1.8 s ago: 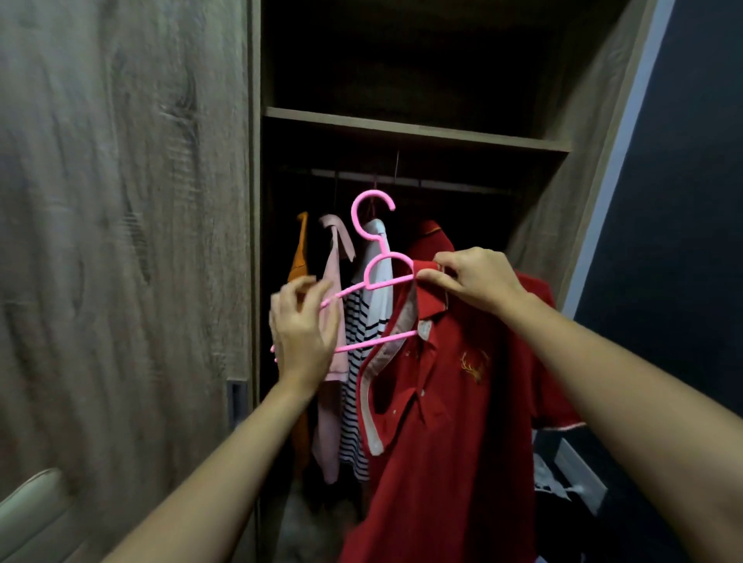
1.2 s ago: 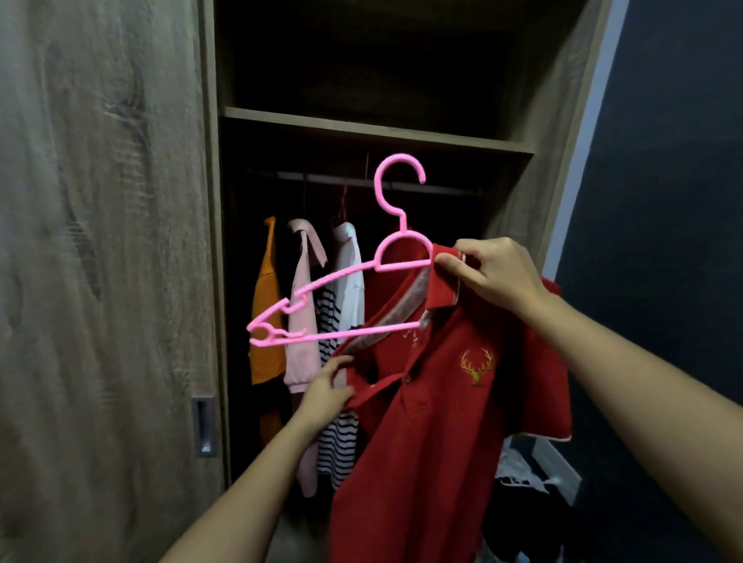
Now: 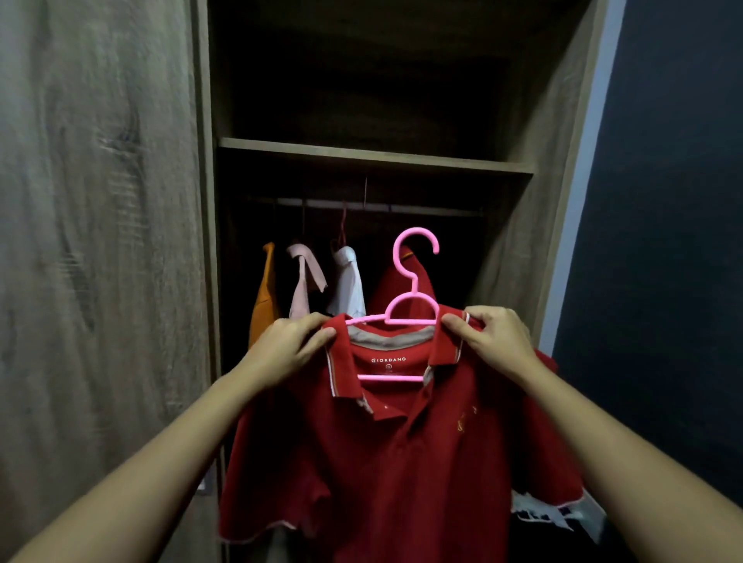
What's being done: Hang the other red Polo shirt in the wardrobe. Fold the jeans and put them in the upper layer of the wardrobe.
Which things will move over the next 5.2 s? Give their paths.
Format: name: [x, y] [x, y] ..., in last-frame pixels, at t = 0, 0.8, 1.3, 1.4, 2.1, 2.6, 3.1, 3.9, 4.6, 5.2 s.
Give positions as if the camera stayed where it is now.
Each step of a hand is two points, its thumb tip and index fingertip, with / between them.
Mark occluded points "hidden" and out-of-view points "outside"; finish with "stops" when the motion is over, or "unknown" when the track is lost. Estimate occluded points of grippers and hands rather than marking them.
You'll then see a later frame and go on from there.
pink plastic hanger: [411, 320] [393, 322] [386, 314] [384, 314] [415, 308] [475, 307] [487, 284] [450, 231] [439, 236] [439, 242]
red polo shirt with white trim: [401, 447] [393, 451] [386, 460] [381, 458] [395, 465] [463, 424] [495, 359] [473, 305] [468, 288] [553, 361]
left hand: [338, 329]/[335, 324] [330, 328]/[334, 313] [317, 321]/[324, 316] [315, 319]/[320, 319] [355, 310]/[352, 310] [401, 302]/[395, 292] [433, 290]/[428, 270] [421, 280]/[412, 254] [427, 280]/[415, 252] [321, 341]/[310, 319]
right hand: [444, 315]/[473, 335] [442, 315]/[447, 342] [445, 322]/[439, 321] [445, 328]/[438, 326] [386, 308]/[368, 317] [439, 317]/[448, 327] [476, 297]/[484, 304] [456, 252]/[455, 245] [437, 244]/[442, 242] [356, 312]/[349, 303]

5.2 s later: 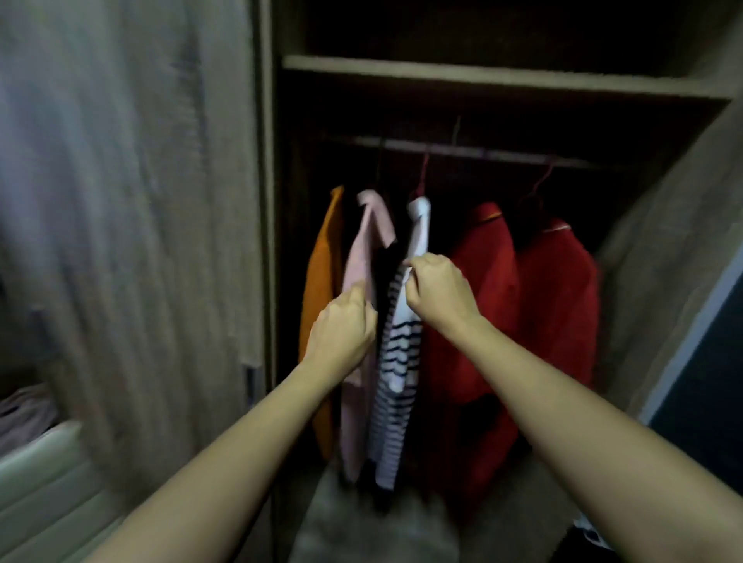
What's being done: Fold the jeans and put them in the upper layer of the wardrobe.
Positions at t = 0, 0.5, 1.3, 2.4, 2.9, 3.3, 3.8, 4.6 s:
blue jeans: hidden outside outside outside [248, 443] [346, 378] [444, 382] [440, 381]
left hand: [360, 309]/[353, 282] outside/[63, 561] outside [154, 559]/outside [267, 306]/[260, 290] [291, 255]/[291, 183] [349, 266]/[330, 258] [362, 180]/[342, 173]
right hand: [408, 281]/[402, 269] [144, 555]/[158, 522] outside [218, 444]/[227, 444] [347, 221]/[365, 209] [423, 124]/[440, 149] [533, 159]/[540, 179] [604, 203]/[584, 226]

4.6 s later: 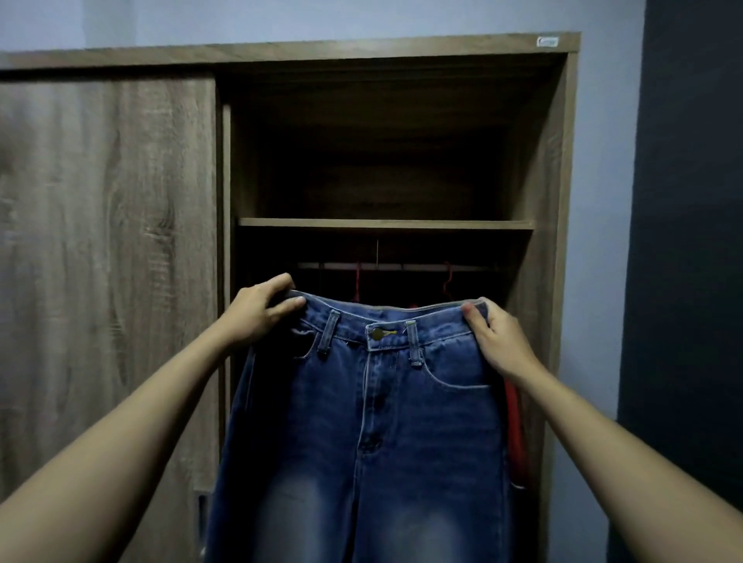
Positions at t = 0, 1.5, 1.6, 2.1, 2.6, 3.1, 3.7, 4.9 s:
blue jeans: [369, 441] [386, 431] [385, 432] [362, 448] [311, 440] [303, 447] [328, 493] [295, 483]
left hand: [305, 302]/[291, 299] [345, 280]/[366, 281] [333, 280]/[354, 278] [314, 242]/[305, 255] [273, 198]/[272, 208] [238, 213]/[230, 223] [264, 388]/[271, 385] [239, 351]/[228, 305]
right hand: [459, 303]/[457, 318] [412, 304]/[436, 297] [406, 305]/[425, 301] [413, 292]/[405, 296] [405, 407]/[397, 432] [365, 412]/[359, 411] [368, 380]/[363, 381] [394, 383]/[378, 320]

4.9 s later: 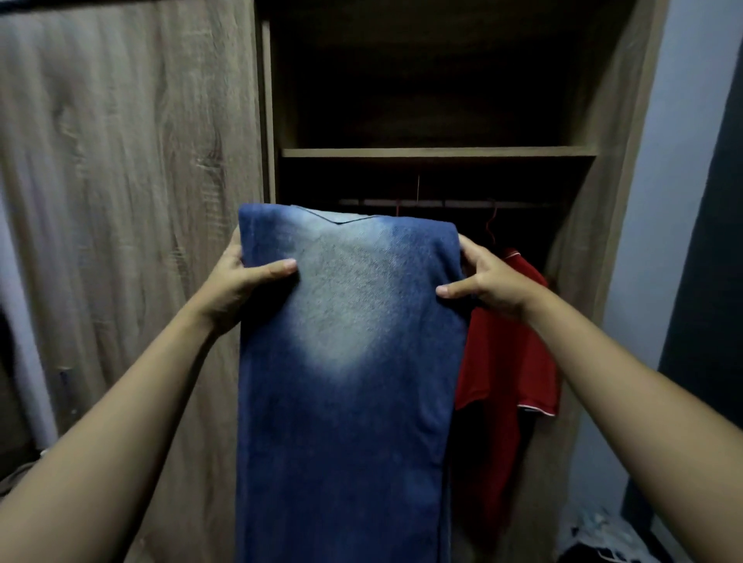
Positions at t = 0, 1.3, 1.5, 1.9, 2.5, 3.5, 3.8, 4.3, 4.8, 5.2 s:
blue jeans: [346, 383] [328, 353] [322, 354] [337, 387] [349, 406] [341, 395] [349, 392] [347, 390] [338, 356] [319, 385]
left hand: [294, 266]/[282, 225] [276, 205]/[266, 171] [268, 214]/[256, 182] [271, 257]/[272, 239] [294, 297]/[288, 297] [288, 311]/[273, 251] [302, 308]/[284, 251] [317, 282]/[298, 253] [316, 238]/[305, 222] [289, 245]/[274, 239]
right hand: [438, 304]/[423, 245] [405, 299]/[408, 282] [399, 294]/[389, 280] [401, 297]/[390, 293] [415, 294]/[402, 306] [432, 277]/[415, 285] [440, 267]/[412, 283] [462, 266]/[420, 294] [420, 296]/[457, 283] [409, 275]/[407, 276]

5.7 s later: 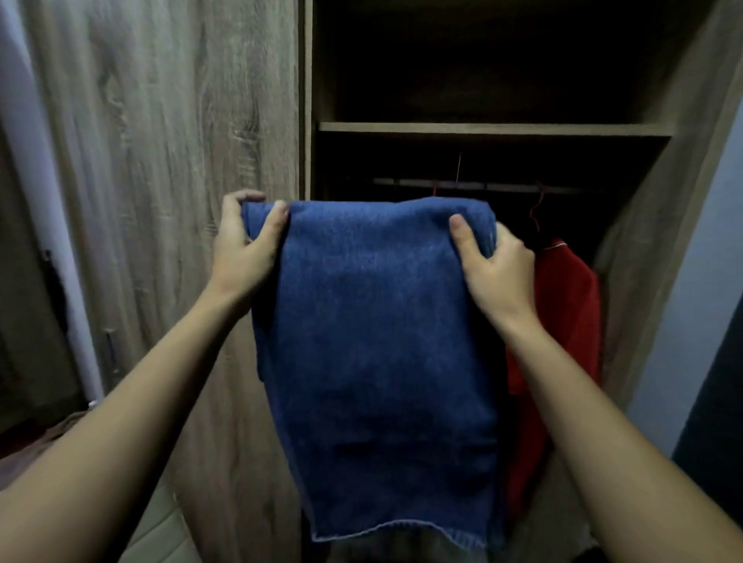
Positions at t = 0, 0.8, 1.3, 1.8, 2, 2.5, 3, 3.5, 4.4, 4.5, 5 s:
blue jeans: [383, 366] [372, 359] [372, 383] [384, 402] [377, 431] [395, 379] [392, 356] [388, 397] [394, 319] [398, 345] [389, 357]
left hand: [279, 199]/[265, 193] [234, 204]/[284, 223] [308, 292]/[313, 295] [313, 334]/[292, 312] [316, 349]/[306, 319] [313, 360]/[326, 291] [310, 304]/[310, 260] [305, 277]/[310, 282] [332, 291]/[335, 284] [338, 349]/[342, 315] [328, 336]/[339, 278]
right hand: [468, 214]/[466, 234] [440, 193]/[450, 182] [460, 262]/[427, 297] [450, 338]/[443, 337] [450, 346]/[446, 338] [471, 362]/[487, 294] [476, 292]/[492, 288] [484, 275]/[482, 297] [466, 353]/[479, 323] [466, 363]/[481, 327] [464, 334]/[552, 265]

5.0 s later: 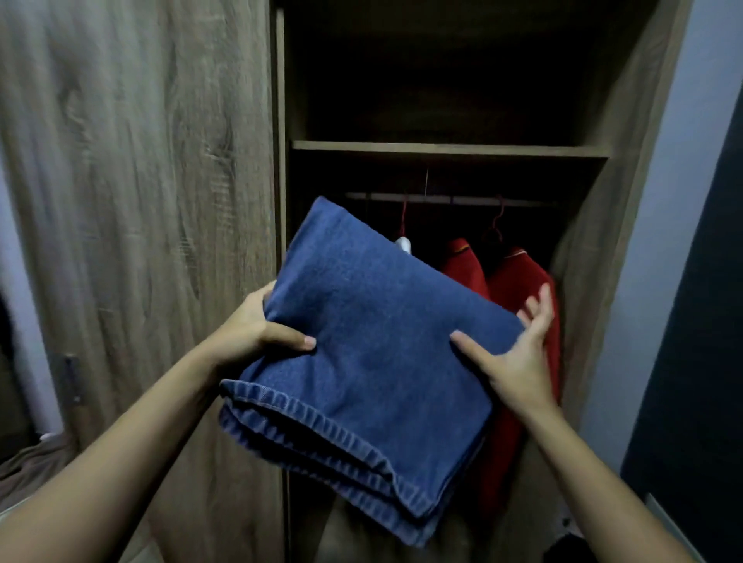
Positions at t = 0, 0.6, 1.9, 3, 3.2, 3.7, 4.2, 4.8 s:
blue jeans: [371, 366] [381, 404] [378, 457] [412, 392] [431, 344] [456, 161] [475, 152] [482, 153]
left hand: [313, 348]/[321, 293] [300, 371]/[256, 354] [359, 386]/[365, 371] [343, 366]/[347, 355] [371, 316]/[361, 295] [396, 117]/[378, 95] [425, 121]/[415, 115] [448, 167]/[470, 137]
right hand: [440, 340]/[513, 274] [379, 336]/[398, 310] [395, 374]/[398, 374] [457, 308]/[449, 330] [479, 246]/[469, 268] [546, 91]/[533, 113] [528, 102]/[536, 114] [527, 122]/[533, 130]

